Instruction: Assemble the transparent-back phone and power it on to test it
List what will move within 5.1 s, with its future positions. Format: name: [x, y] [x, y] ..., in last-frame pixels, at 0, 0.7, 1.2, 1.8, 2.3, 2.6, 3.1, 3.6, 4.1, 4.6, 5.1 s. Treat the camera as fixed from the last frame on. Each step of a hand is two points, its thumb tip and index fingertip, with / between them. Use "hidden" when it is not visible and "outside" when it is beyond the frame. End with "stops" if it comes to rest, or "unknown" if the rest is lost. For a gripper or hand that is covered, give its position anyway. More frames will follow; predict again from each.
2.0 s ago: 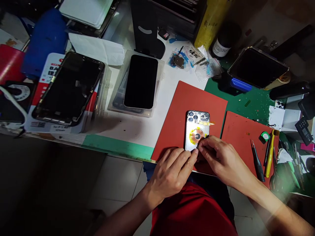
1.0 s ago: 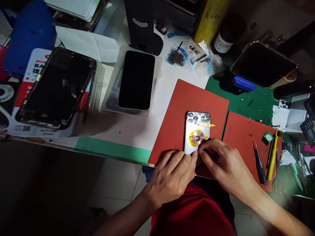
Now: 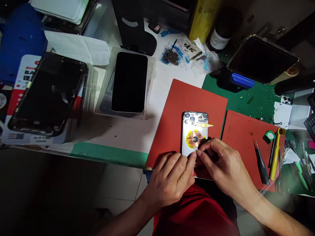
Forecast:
small strip of yellow tape: [251, 134] [251, 134] [251, 134] [251, 134] [253, 133] [257, 132] [273, 198] [271, 212] [254, 233] [254, 226] [253, 225]
left hand: [189, 167]/[195, 156] [187, 167]/[195, 156] [187, 168]/[197, 156] [192, 176]/[204, 178] [255, 210]/[258, 206] [257, 208]/[258, 205] [263, 193]/[255, 186] [259, 202]/[248, 197] [249, 225]/[244, 223] [251, 222]/[243, 228] [261, 225]/[246, 230]
right hand: [201, 151]/[200, 156] [201, 151]/[200, 157] [227, 162]/[227, 164] [277, 165]/[269, 161] [256, 133]/[250, 133] [258, 134]/[255, 136] [280, 201]/[277, 175] [282, 219]/[274, 188] outside outside outside

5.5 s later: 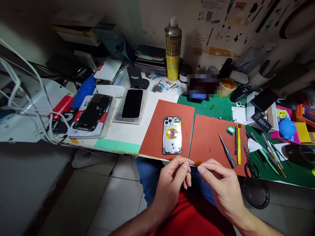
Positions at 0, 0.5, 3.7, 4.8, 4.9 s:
small strip of yellow tape: [197, 164] [191, 165] hidden hidden hidden
left hand: [189, 162]/[194, 167] [189, 167]/[193, 170] [161, 145]/[163, 144] [181, 150]/[164, 138] [179, 150]/[165, 138]
right hand: [200, 170]/[196, 170] [195, 171]/[192, 165] unknown

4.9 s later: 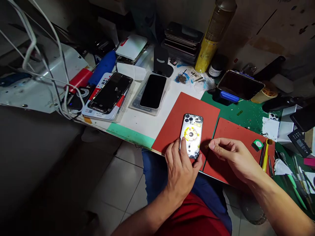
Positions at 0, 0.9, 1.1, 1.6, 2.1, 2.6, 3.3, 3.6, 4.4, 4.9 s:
phone with exposed copper charging coil: [191, 136] [195, 139] stops
left hand: [196, 154]/[185, 139] [176, 159]/[184, 155] [177, 159]/[184, 153] [180, 161]/[188, 152] stops
right hand: [210, 143]/[208, 150] [187, 149]/[188, 158] [188, 146]/[189, 154] [190, 145]/[190, 152] [190, 145]/[190, 153] [190, 145]/[190, 152] stops

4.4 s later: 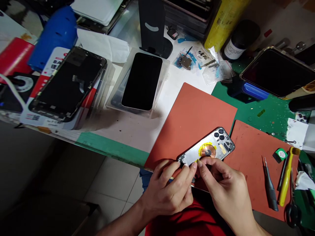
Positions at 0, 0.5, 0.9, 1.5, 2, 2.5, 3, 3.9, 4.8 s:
left hand: [186, 182]/[195, 167] [186, 182]/[195, 167] [189, 183]/[196, 166] [188, 185]/[195, 168] [188, 185]/[197, 168] [186, 182]/[196, 167] [186, 180]/[198, 165] [190, 178]/[203, 164] [184, 179]/[200, 174]
right hand: [201, 165]/[197, 170] [202, 164]/[198, 170] [202, 164]/[199, 168] [202, 159]/[203, 166] [204, 159]/[205, 167] [204, 161]/[205, 171] [208, 159]/[208, 170] [210, 161]/[210, 170] [225, 205]/[220, 204]

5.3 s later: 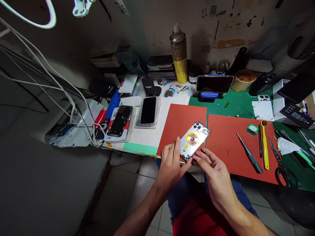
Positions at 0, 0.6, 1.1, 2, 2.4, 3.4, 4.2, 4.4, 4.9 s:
phone with exposed copper charging coil: [192, 140] [201, 154] [204, 157] [204, 158] [204, 157] [203, 157] [200, 158] [201, 158] [203, 155]
small strip of yellow tape: [186, 147] [199, 166] [203, 171] [203, 170] stops
left hand: [190, 157]/[180, 138] [203, 168]/[199, 156] [205, 171]/[201, 160] [205, 170]/[201, 162] [207, 170]/[202, 160] [204, 172]/[202, 163] [203, 169]/[200, 161] [204, 170]/[200, 161] [205, 167]/[203, 157]
right hand: [198, 155]/[202, 147] [209, 166]/[203, 153] [212, 172]/[206, 156] [213, 175]/[207, 155] [214, 173]/[207, 153] [212, 173]/[207, 155] [211, 173]/[203, 155] [211, 171]/[203, 154] [212, 168]/[206, 151]

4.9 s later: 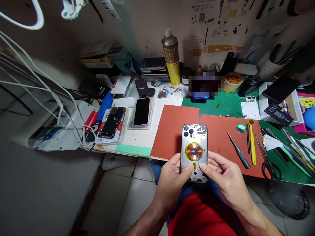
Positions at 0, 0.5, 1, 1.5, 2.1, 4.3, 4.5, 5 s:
phone with exposed copper charging coil: [194, 153] [195, 154] [194, 154] [196, 153] [195, 154] [179, 132] [175, 133] [173, 135]
small strip of yellow tape: [194, 166] [195, 167] [194, 164] [197, 166] [194, 166] hidden [178, 141] [176, 142]
left hand: [197, 165]/[195, 156] [196, 166]/[194, 157] [197, 165]/[194, 156] [197, 172]/[198, 161] [195, 170]/[196, 163] [185, 134]/[178, 121] [178, 131]/[174, 120] [175, 134]/[176, 124]
right hand: [203, 165]/[197, 149] [202, 166]/[197, 150] [202, 167]/[197, 150] [200, 163]/[196, 153] [200, 164]/[196, 152] [296, 188]/[278, 185] unknown

